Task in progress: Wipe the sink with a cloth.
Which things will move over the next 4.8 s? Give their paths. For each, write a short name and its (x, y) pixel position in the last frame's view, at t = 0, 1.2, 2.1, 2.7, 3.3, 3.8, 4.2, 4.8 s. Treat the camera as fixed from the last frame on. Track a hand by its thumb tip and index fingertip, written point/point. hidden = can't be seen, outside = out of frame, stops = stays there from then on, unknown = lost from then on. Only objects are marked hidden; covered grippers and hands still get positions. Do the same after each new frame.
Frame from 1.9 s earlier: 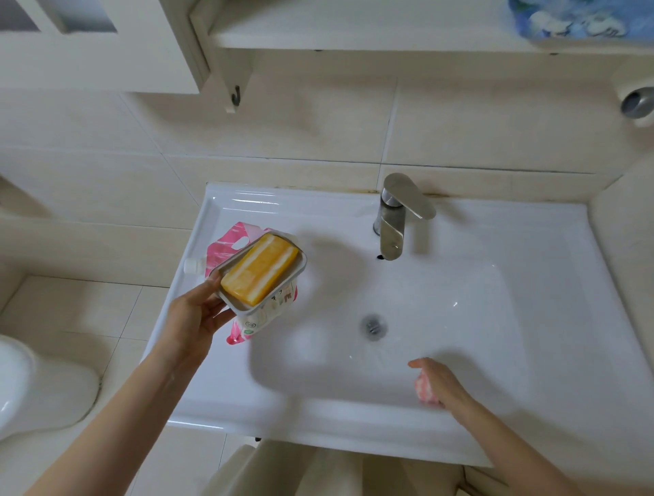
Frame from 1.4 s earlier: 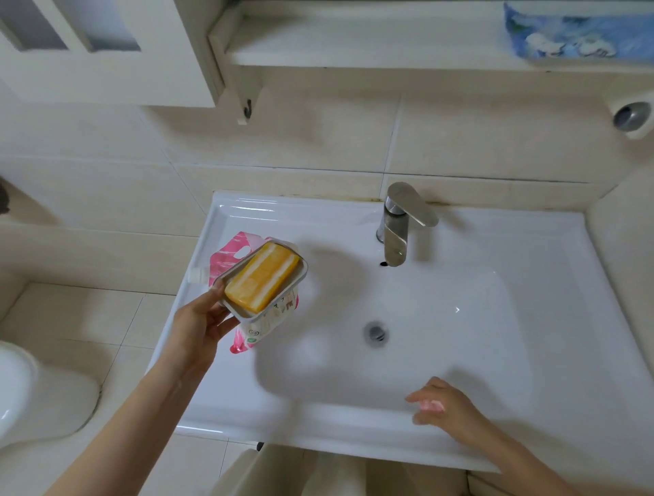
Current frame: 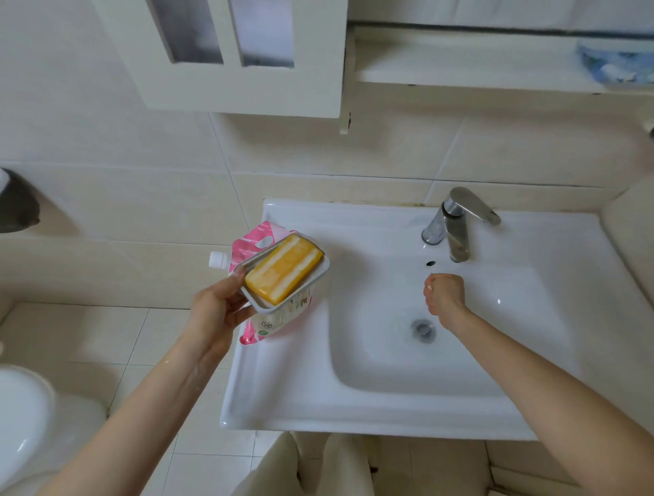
yellow soap bar in grey dish: (284, 270) (283, 251) (265, 233) (244, 231) (241, 226) (192, 228) (184, 244) (168, 258)
pink and white detergent pouch: (266, 284) (267, 265) (253, 245) (235, 243) (234, 240) (186, 241) (179, 261) (161, 275)
pink and white striped cloth: (429, 294) (413, 235) (389, 244) (368, 245) (375, 235) (280, 239) (277, 315) (277, 263)
left hand: (245, 271)/(261, 272) (247, 256)/(261, 257) (231, 240)/(241, 240) (204, 241)/(225, 235) (203, 237)/(220, 230) (151, 239)/(171, 233) (145, 257)/(152, 251) (127, 274)/(134, 268)
right hand: (430, 289)/(427, 285) (398, 190)/(422, 204) (367, 237)/(393, 230) (352, 251)/(362, 235) (354, 232)/(375, 224) (272, 244)/(276, 237) (268, 339)/(259, 301) (249, 279)/(269, 257)

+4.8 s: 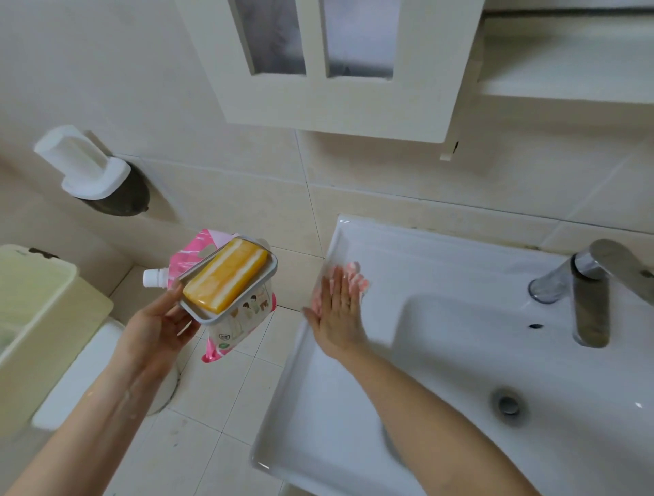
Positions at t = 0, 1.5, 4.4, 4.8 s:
yellow soap bar in grey dish: (227, 276) (329, 291) hidden hidden
pink and white detergent pouch: (218, 294) (312, 316) hidden hidden
pink and white striped cloth: (340, 289) (344, 467) outside outside
left hand: (186, 287)/(194, 283) (285, 296)/(288, 298) unknown
right hand: (308, 303)/(333, 280) outside/(322, 457) outside outside

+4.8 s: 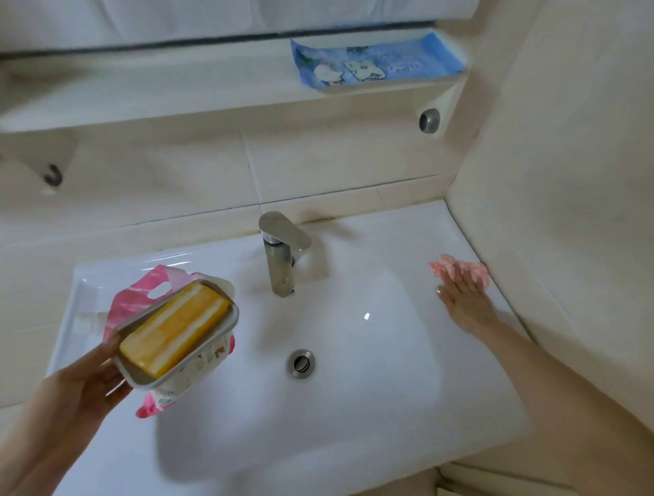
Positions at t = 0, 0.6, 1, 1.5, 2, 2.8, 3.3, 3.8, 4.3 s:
yellow soap bar in grey dish: hidden (188, 303) (193, 296) (196, 294) (194, 310) (135, 336) (120, 335) (103, 340) (115, 345)
pink and white detergent pouch: hidden (182, 311) (186, 307) (188, 308) (186, 324) (117, 349) (103, 345) (84, 353) (94, 364)
pink and white striped cloth: (460, 274) (431, 226) (326, 245) (378, 257) (422, 271) (270, 282) (251, 257) (232, 307) (259, 289)
right hand: (435, 290)/(441, 282) (396, 223)/(421, 216) (296, 262)/(309, 239) (376, 279)/(359, 261) (409, 289)/(408, 275) (289, 308)/(260, 283) (221, 274)/(244, 246) (247, 310)/(230, 310) (277, 297)/(261, 282)

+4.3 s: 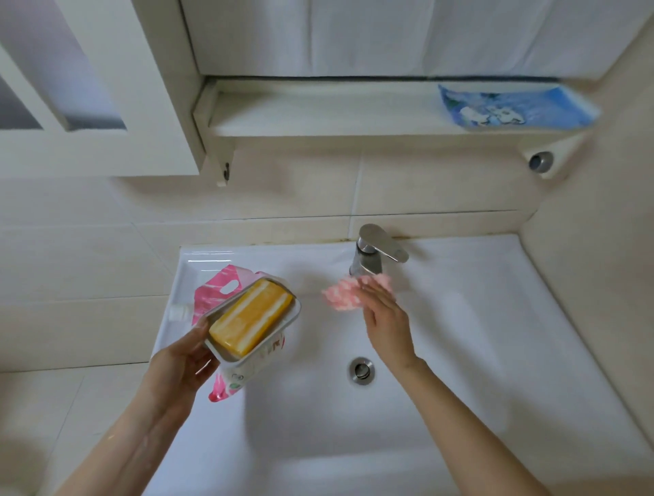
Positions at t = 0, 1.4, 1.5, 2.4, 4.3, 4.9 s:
yellow soap bar in grey dish: (251, 319) (276, 308) (279, 309) (283, 310) (280, 310) (277, 310)
pink and white detergent pouch: (235, 332) (259, 325) (261, 326) (265, 327) (271, 320) (270, 322)
pink and white striped cloth: (356, 291) (393, 265) (419, 271) (435, 329) (429, 318) (419, 391)
left hand: (211, 325)/(221, 319) (239, 313)/(246, 313) (242, 314)/(249, 314) (246, 315)/(250, 315) (240, 320)/(259, 314) (239, 319)/(257, 317)
right hand: (372, 302)/(358, 286) (407, 268)/(405, 267) (418, 265)/(432, 276) (442, 322)/(441, 319) (436, 321)/(431, 325) (429, 403)/(422, 392)

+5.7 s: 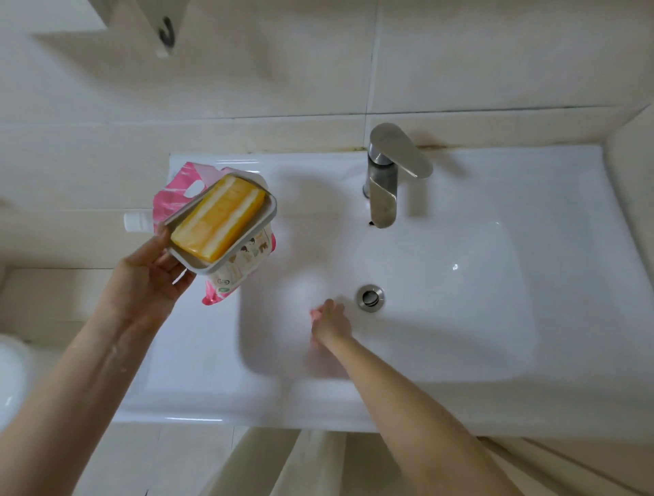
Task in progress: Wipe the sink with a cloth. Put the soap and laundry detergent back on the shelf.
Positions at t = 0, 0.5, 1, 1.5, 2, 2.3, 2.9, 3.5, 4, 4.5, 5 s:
yellow soap bar in grey dish: (219, 220) (177, 217) (158, 214) (185, 212) (203, 211) (204, 222) (252, 230) (279, 180) outside outside outside
pink and white detergent pouch: (209, 235) (173, 235) (154, 231) (179, 228) (193, 227) (192, 237) (239, 246) (263, 217) (261, 137) outside outside
pink and white striped cloth: (317, 323) (338, 278) (320, 247) (276, 228) (371, 232) (286, 264) (395, 331) (341, 232) (414, 66) outside outside
left hand: (172, 229)/(184, 234) (129, 231)/(138, 229) (106, 226)/(118, 221) (133, 221)/(146, 218) (147, 216)/(158, 216) (147, 226)/(162, 227) (197, 235)/(209, 232) (212, 179)/(225, 185) (205, 95)/(207, 104) outside unknown
right hand: (313, 323)/(319, 311) (337, 272)/(335, 275) (317, 256)/(319, 248) (275, 224)/(272, 226) (374, 231)/(383, 228) (274, 270)/(285, 265) (391, 339)/(393, 333) (320, 174)/(312, 205) outside/(414, 35) outside outside

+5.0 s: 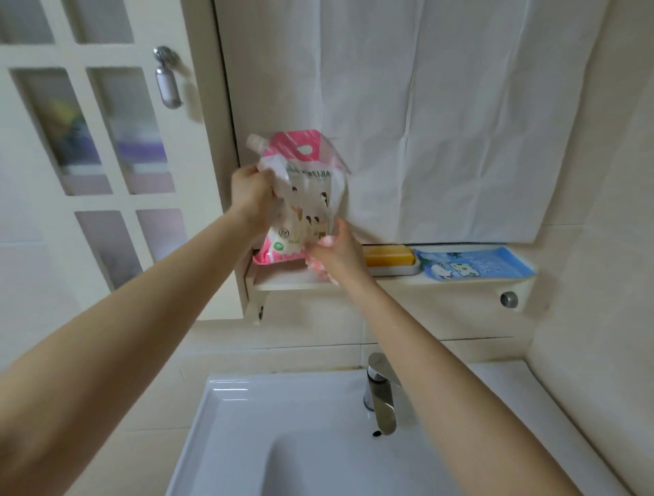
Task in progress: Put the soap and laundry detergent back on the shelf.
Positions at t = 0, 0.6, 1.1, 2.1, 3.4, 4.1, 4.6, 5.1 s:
pink and white detergent pouch: (299, 199) (299, 209) (304, 219) (304, 219) (304, 219) (304, 219) hidden hidden
pink and white striped cloth: (320, 263) (319, 256) (332, 392) (387, 448) (463, 433) (644, 386) outside outside
left hand: (268, 183)/(278, 179) (306, 230)/(303, 233) (337, 358)/(349, 372) (396, 437)/(388, 434) (465, 417)/(486, 424) (633, 370)/(618, 345) outside outside
right hand: (299, 243)/(327, 218) (313, 239)/(308, 239) (330, 388)/(329, 395) (400, 421)/(404, 412) (460, 412)/(461, 405) (622, 304)/(639, 308) outside outside

